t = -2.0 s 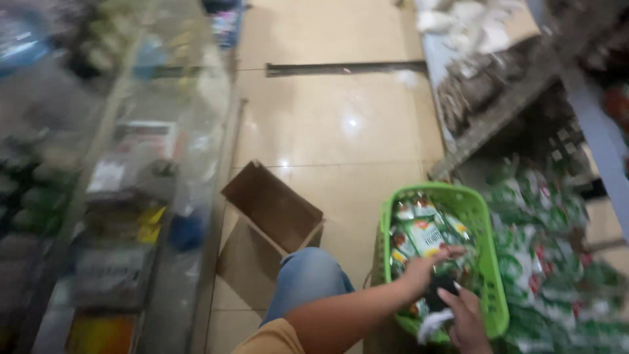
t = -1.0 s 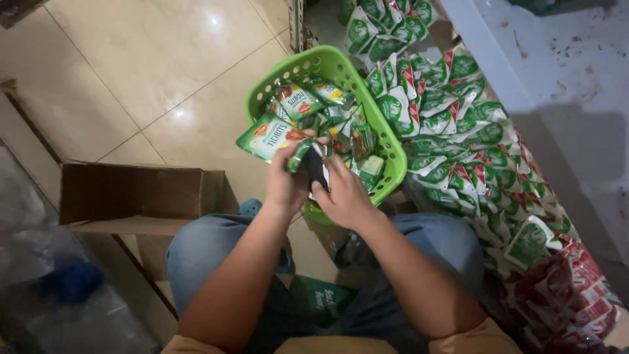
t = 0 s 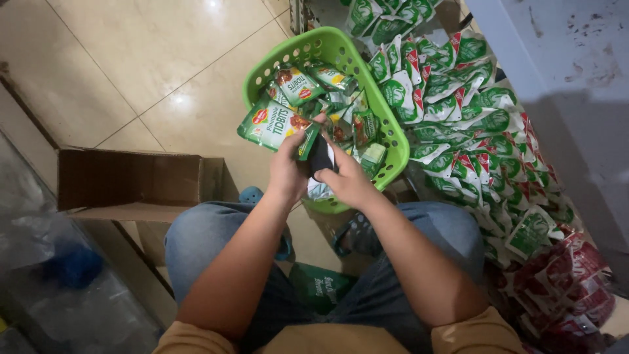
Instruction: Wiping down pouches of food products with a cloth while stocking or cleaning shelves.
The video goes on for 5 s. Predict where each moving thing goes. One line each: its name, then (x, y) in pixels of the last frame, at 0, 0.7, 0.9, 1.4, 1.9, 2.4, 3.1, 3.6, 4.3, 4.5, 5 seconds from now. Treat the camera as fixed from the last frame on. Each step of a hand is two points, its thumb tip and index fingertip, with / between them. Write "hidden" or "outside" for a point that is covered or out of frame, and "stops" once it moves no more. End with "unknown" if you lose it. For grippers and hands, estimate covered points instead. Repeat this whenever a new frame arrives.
black and white cloth: (320, 165) (311, 176) (309, 170) (329, 144) (345, 141) (316, 155) (344, 164) (327, 176) (320, 185) (318, 188) (313, 194)
green pineapple tidbits pouch: (278, 128) (274, 125) (274, 124) (309, 140) (328, 147) (301, 143) (325, 156) (303, 147) (324, 153) (323, 156) (327, 150)
left hand: (298, 133)/(319, 118) (287, 128)/(315, 116) (293, 130)/(313, 123) (293, 139)/(260, 109) (334, 160)/(329, 135) (297, 140)/(296, 119) (326, 170)/(324, 134) (306, 152)/(303, 122) (306, 141)/(319, 132) (307, 144)/(322, 135) (303, 144)/(317, 140)
right hand: (318, 175)/(318, 135) (318, 188)/(303, 149) (314, 187)/(300, 152) (325, 161)/(323, 130) (350, 129)/(349, 120) (310, 160)/(311, 145) (352, 135)/(346, 128) (332, 149)/(327, 147) (350, 143)/(349, 128) (351, 144)/(342, 131) (317, 172)/(329, 137)

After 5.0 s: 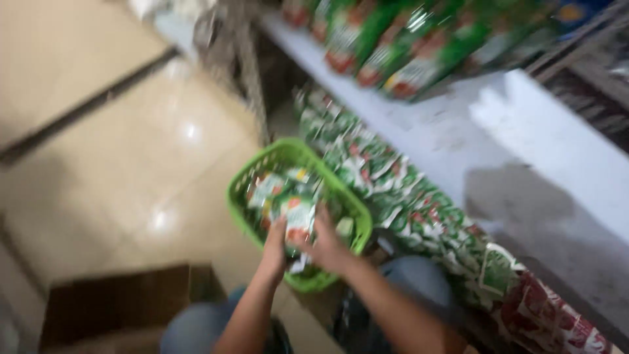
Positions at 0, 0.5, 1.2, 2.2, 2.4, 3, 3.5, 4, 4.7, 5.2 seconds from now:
black and white cloth: (299, 262) (288, 241) (276, 217) (281, 223) (289, 224) (284, 226) (241, 216) (246, 208) (268, 192) (300, 189)
green pineapple tidbits pouch: (298, 218) (303, 235) (494, 115) (474, 63) (464, 64) (463, 77) stops
green tomato sauce pouch: hidden hidden hidden hidden hidden hidden hidden (333, 196) (330, 154) (272, 211)
left hand: (280, 219)/(292, 214) (284, 223)/(279, 213) (269, 212)/(269, 200) (276, 218)/(274, 207) (281, 221)/(279, 209) (279, 217)/(277, 205) (211, 220)/(232, 195) (233, 217)/(228, 196) (262, 206)/(257, 190) (261, 204)/(262, 187)
right hand: (295, 239)/(298, 208) (302, 263)/(305, 233) (450, 136)/(458, 118) (437, 82)/(460, 62) (429, 85)/(448, 72) (453, 82)/(481, 69) (322, 221)/(319, 208) (330, 219)/(328, 205) (357, 169)/(354, 163) (309, 224)/(306, 225)

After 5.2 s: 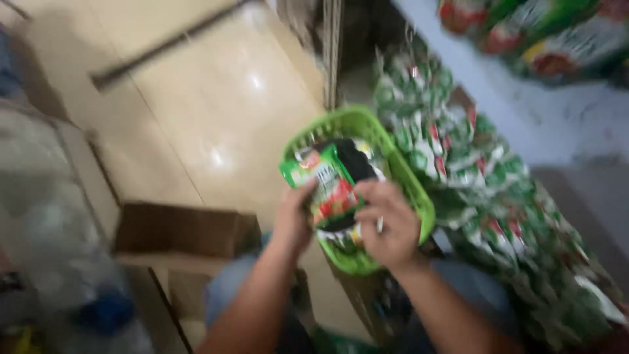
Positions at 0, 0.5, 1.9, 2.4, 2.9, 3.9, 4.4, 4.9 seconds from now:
black and white cloth: (356, 167) (345, 156) (364, 172) (386, 170) (313, 186) (311, 201) (334, 191) (319, 183)
green tomato sauce pouch: (322, 184) (324, 184) (333, 193) (334, 190) (305, 223) (319, 207) (326, 200) hidden
left hand: (311, 174)/(314, 156) (310, 177)/(320, 149) (320, 182)/(331, 177) (324, 181)/(335, 175) (283, 185)/(324, 172) (295, 179)/(325, 176) (314, 193)/(330, 177) (317, 207)/(318, 184)
right hand: (361, 208)/(358, 208) (347, 218)/(349, 189) (366, 200)/(363, 179) (381, 201)/(397, 180) (332, 240)/(318, 191) (316, 271)/(316, 205) (340, 241)/(336, 171) (330, 242)/(328, 179)

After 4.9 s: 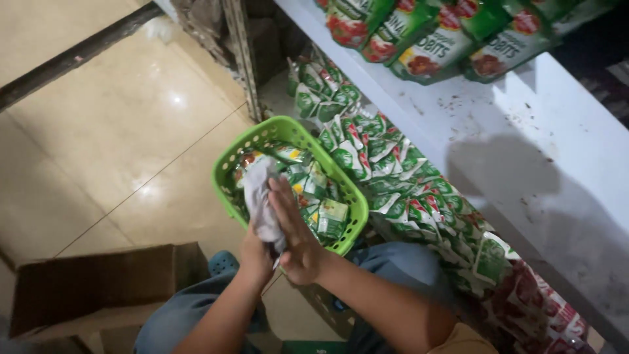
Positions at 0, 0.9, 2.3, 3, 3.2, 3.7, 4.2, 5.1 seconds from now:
black and white cloth: (262, 200) (263, 201) (261, 196) (307, 204) (320, 191) (320, 208) (314, 203) (275, 213)
green tomato sauce pouch: hidden hidden (267, 226) (269, 212) (269, 194) (293, 206) (302, 203) (279, 228)
left hand: (271, 220)/(269, 196) (264, 219)/(273, 198) (262, 213)/(280, 206) (257, 199)/(276, 188) (252, 196)/(271, 185) (282, 206)/(257, 182) (314, 226)/(292, 182) (281, 222)/(291, 198)
right hand: (282, 255)/(272, 194) (290, 247)/(272, 191) (273, 234)/(265, 196) (331, 186)/(321, 195) (345, 172)/(322, 167) (332, 179)/(295, 181) (328, 194)/(299, 187) (282, 255)/(265, 214)

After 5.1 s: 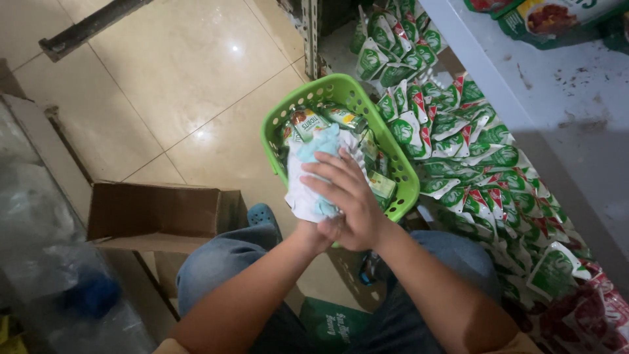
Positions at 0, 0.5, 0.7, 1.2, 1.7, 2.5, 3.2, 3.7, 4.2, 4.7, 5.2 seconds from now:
black and white cloth: (316, 175) (306, 163) (311, 150) (300, 175) (313, 154) (335, 148) (298, 196) (327, 167) (326, 175) (359, 155) (358, 158)
green tomato sauce pouch: (315, 191) (300, 202) (296, 178) (304, 186) (311, 193) (332, 178) (322, 173) (314, 168) (312, 172) (340, 190) (343, 198)
left hand: (318, 185)/(331, 161) (292, 170)/(317, 151) (277, 156)/(309, 142) (284, 162)/(318, 150) (298, 167)/(323, 152) (329, 177)/(334, 149) (289, 151)/(299, 128) (321, 179)/(309, 134) (311, 180)/(313, 139) (327, 199)/(344, 156) (336, 193)/(357, 159)
right hand: (318, 221)/(305, 174) (314, 196)/(311, 156) (320, 186)/(319, 149) (309, 223)/(298, 187) (322, 180)/(325, 135) (351, 175)/(348, 126) (333, 238)/(316, 172) (350, 185)/(325, 169) (338, 185)/(323, 158) (356, 146)/(350, 141) (352, 154)/(358, 153)

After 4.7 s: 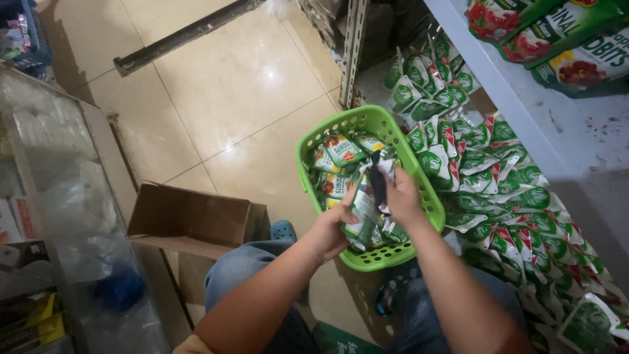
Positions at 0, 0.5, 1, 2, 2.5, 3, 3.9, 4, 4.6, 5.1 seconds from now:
black and white cloth: (380, 180) (381, 181) (393, 172) (343, 187) (344, 185) (359, 197) (347, 226) (347, 225) (355, 226) (351, 240)
green tomato sauce pouch: (362, 209) (363, 218) (319, 172) (321, 161) (317, 159) (318, 158) (320, 154) (319, 155) (307, 160) (318, 159)
left hand: (349, 216)/(367, 178) (357, 212)/(378, 183) (302, 163)/(325, 151) (315, 157)/(349, 150) (315, 155)/(347, 150) (321, 156)/(348, 149) (334, 169)/(344, 150) (333, 169)/(340, 150) (331, 178)/(328, 147) (339, 187)/(348, 156)
right hand: (379, 171)/(373, 167) (376, 177)/(381, 177) (399, 163)/(408, 152) (350, 204)/(336, 188) (351, 197)/(346, 177) (357, 186)/(359, 174) (345, 205)/(339, 184) (348, 203)/(341, 182) (352, 201)/(348, 175) (348, 213)/(343, 195)

